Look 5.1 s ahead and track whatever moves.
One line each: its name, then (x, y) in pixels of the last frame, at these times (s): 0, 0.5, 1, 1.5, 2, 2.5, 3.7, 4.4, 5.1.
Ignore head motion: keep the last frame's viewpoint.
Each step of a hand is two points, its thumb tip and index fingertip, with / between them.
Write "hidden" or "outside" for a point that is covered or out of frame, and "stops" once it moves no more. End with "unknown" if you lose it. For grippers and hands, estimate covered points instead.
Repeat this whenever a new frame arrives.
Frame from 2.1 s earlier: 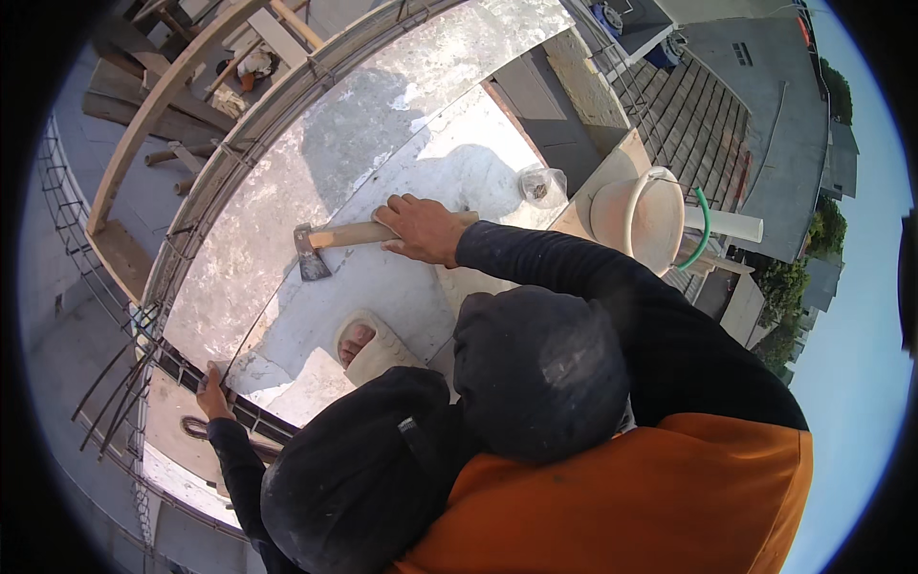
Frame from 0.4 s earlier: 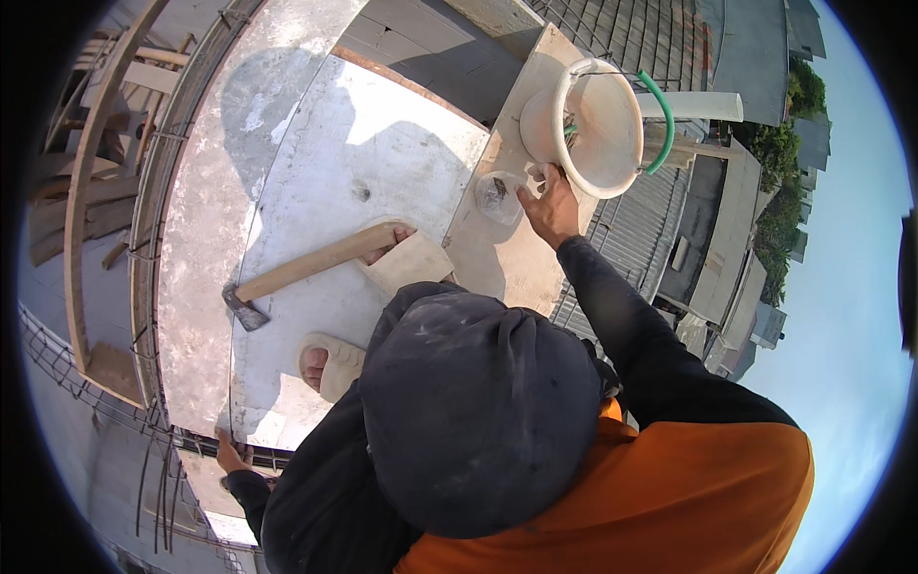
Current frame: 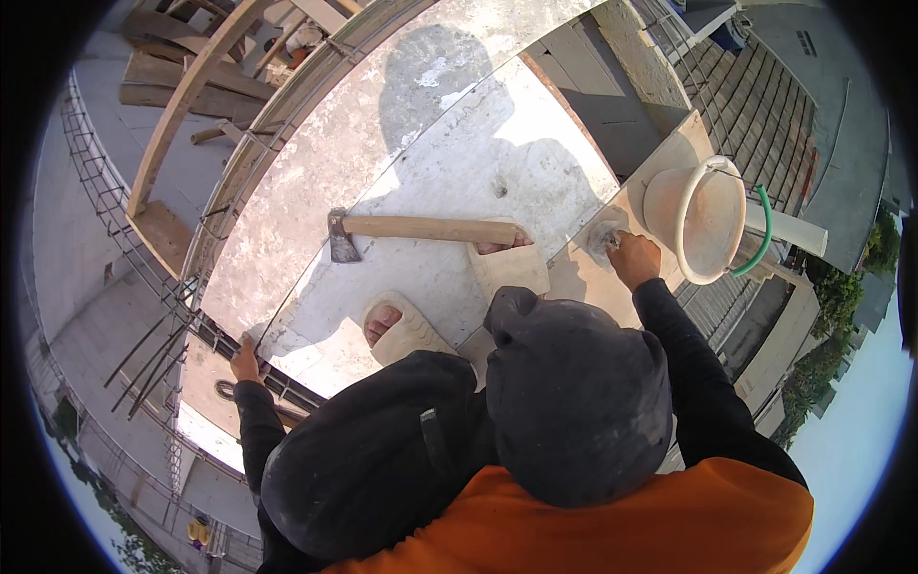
hatchet with wooden handle: (409, 228) (409, 228) (409, 228) (409, 228) (409, 228) (409, 228) (397, 207) (463, 162) (356, 214)
left hand: (242, 338)/(250, 348) (249, 337)/(255, 346) (254, 329)/(259, 340) (249, 359)/(249, 359) (289, 244)/(338, 203) (310, 244)/(343, 214) (305, 269)/(311, 272) (317, 225)/(319, 219) (327, 226)/(329, 220)
right hand: (602, 243)/(612, 235) (610, 235)/(617, 229) (623, 243)/(630, 242) (635, 227)/(638, 230) (336, 257)/(333, 245) (350, 267)/(342, 254) (434, 233)/(432, 203) (478, 195)/(468, 184) (382, 242)/(378, 205)

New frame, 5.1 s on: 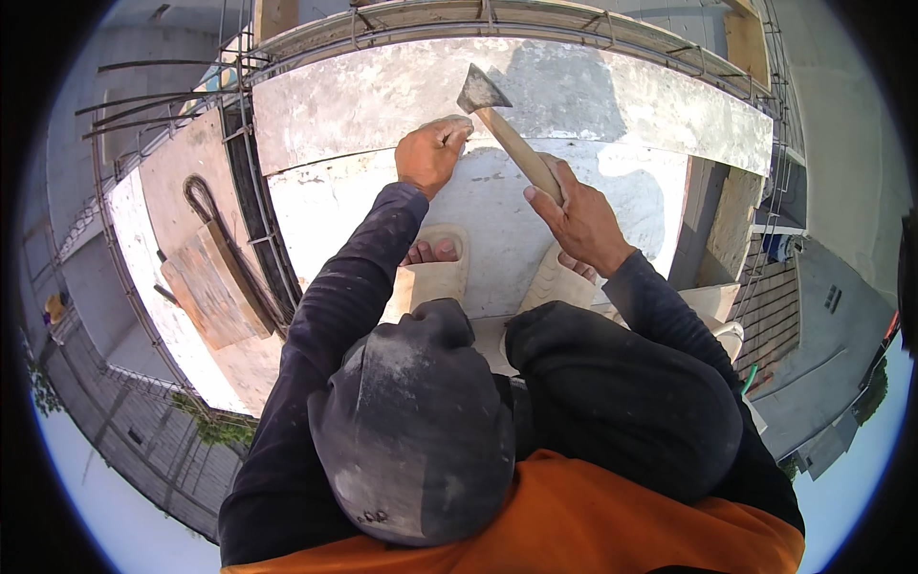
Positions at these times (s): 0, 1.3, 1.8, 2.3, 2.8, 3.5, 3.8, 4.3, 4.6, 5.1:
hatchet with wooden handle: (519, 149) (526, 150) (520, 138) (551, 135) (519, 154) (552, 143) (533, 144) (505, 203) (521, 220) (521, 220)
left hand: (466, 130)/(465, 125) (438, 129)/(402, 120) (437, 129)/(402, 121) (440, 128)/(404, 120) (440, 128)/(407, 118) (439, 130)/(407, 119) (439, 127)/(408, 119) (448, 145)/(443, 176) (515, 144)/(516, 169) (512, 152)/(517, 179)
right hand: (533, 193)/(543, 160) (538, 195)/(555, 177) (528, 175)/(546, 163) (536, 176)/(553, 163) (529, 184)/(549, 176) (533, 176)/(551, 162) (529, 183)/(548, 171) (530, 236)/(547, 212) (505, 205)/(512, 183) (508, 200)/(514, 189)

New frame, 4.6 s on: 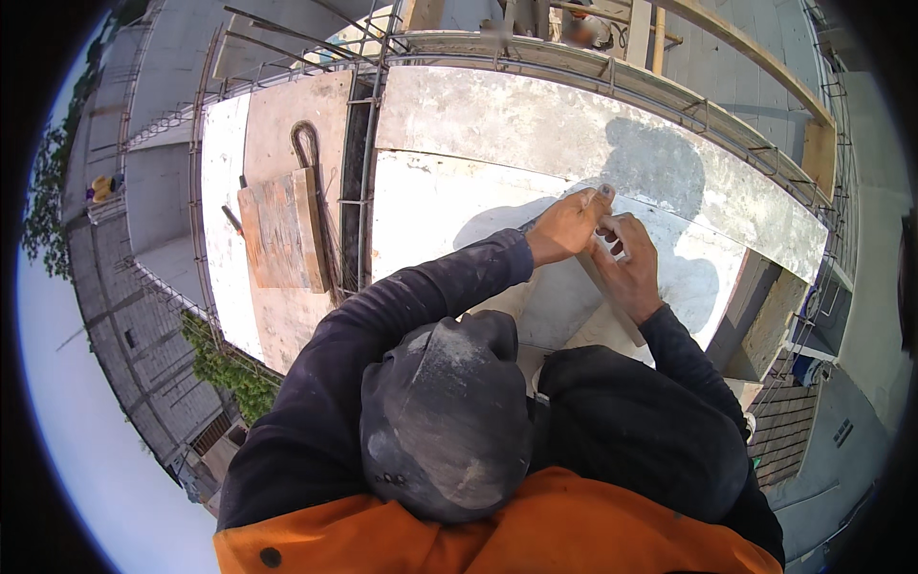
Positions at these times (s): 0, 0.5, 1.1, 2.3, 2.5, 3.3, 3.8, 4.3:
hatchet with wooden handle: (591, 267) (591, 267) (591, 267) (580, 273) (619, 247) (636, 164) (633, 166) (622, 161)
left hand: (610, 193)/(601, 217) (606, 199)/(602, 225) (606, 204)/(606, 205) (581, 104)/(579, 98) (580, 104)/(578, 99) (582, 107)/(581, 103) (581, 106)/(583, 99) (581, 105)/(576, 103)
right hand: (587, 243)/(597, 227) (590, 240)/(597, 233) (618, 206)/(606, 207) (608, 305)/(620, 289) (624, 279)/(633, 264) (635, 194)/(650, 181) stops

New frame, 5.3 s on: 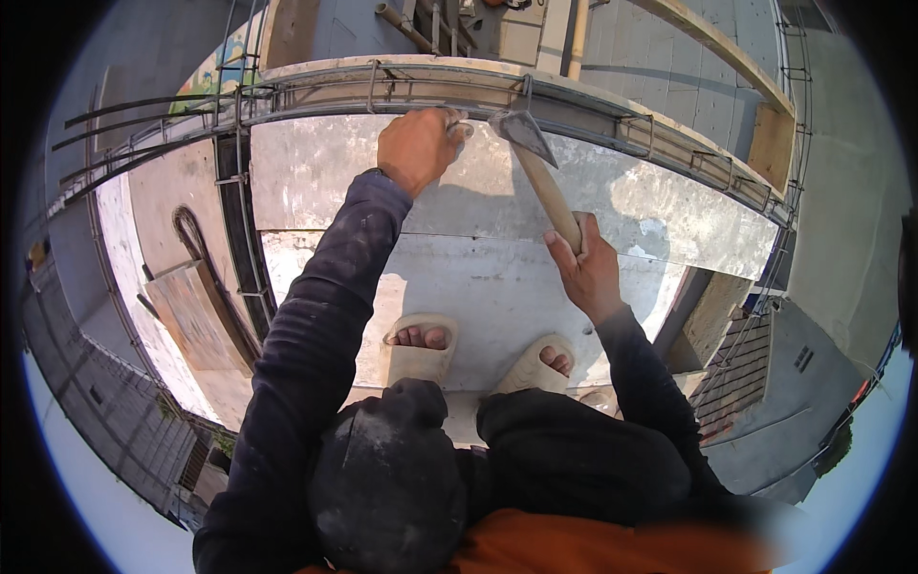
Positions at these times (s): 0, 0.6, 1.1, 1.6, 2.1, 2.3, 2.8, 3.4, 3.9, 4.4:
hatchet with wooden handle: (545, 189) (581, 196) (577, 198) (586, 207) (533, 173) (496, 163) (402, 181) (366, 224) (322, 246) (308, 238)
left hand: (465, 133)/(454, 122) (462, 131)/(450, 120) (466, 131)/(448, 123) (515, 190)/(524, 178) (502, 205)/(537, 212) (458, 208)/(491, 221) (399, 267)/(396, 255) (274, 218)/(271, 209) stops
right hand: (547, 237)/(569, 221) (552, 243)/(574, 218) (552, 233)/(571, 228) (549, 271)/(557, 258) (513, 245)/(520, 236) (468, 232)/(480, 232) (386, 241)/(406, 243) (370, 285)/(400, 267) (346, 297)/(366, 259) (333, 275)/(342, 239)

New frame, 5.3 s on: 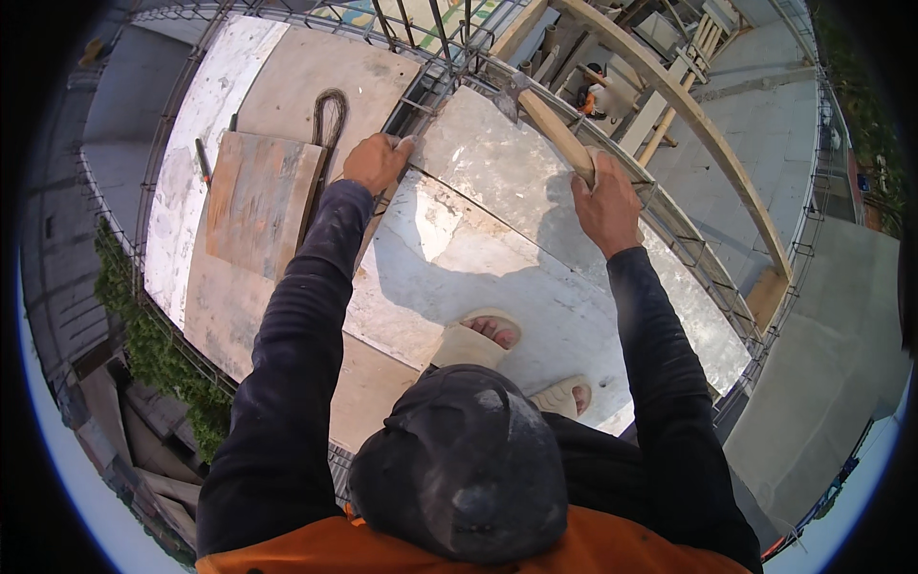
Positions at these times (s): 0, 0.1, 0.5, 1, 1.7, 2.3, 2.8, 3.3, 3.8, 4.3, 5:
hatchet with wooden handle: (555, 132) (550, 130) (542, 126) (549, 117) (480, 197) (481, 197) (468, 196) (470, 188) (470, 182) (494, 205) (510, 208)
left hand: (414, 141)/(395, 151) (420, 147)/(401, 157) (422, 153)/(403, 160) (416, 159)/(393, 154) (404, 174)/(399, 157) (411, 176)/(408, 164) (414, 174)/(408, 160) (415, 173)/(409, 158) (411, 177)/(404, 161) (398, 208)/(417, 187) (498, 232)/(515, 208)
right hand: (576, 178)/(590, 155) (580, 171)/(588, 147) (572, 159)/(583, 137) (567, 146)/(587, 131) (500, 236)/(516, 214) (484, 238)/(500, 207) (479, 234)/(497, 212) (483, 231)/(499, 209) (481, 226)/(498, 207) (477, 256)/(483, 242) (493, 260)/(511, 241)

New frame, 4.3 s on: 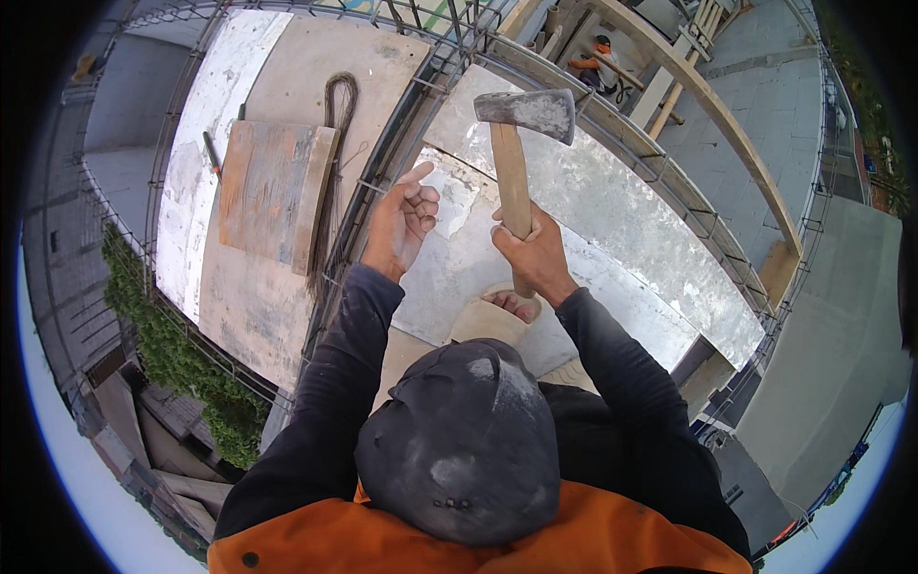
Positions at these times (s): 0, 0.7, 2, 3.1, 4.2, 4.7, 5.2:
hatchet with wooden handle: (512, 179) (529, 182) (533, 191) (565, 216) (579, 219) (584, 230) (583, 237)
left hand: (416, 186)/(434, 164) (517, 205)/(532, 183) (526, 207)/(549, 213) (515, 267)/(521, 254) (469, 137)/(467, 130) (460, 77)/(460, 71) (458, 80)/(459, 73)
right hand: (497, 230)/(502, 217) (514, 233)/(530, 215) (525, 247)/(535, 215) (546, 262)/(553, 247) (565, 255)/(574, 250) (571, 261)/(575, 258) (572, 265)/(579, 261)

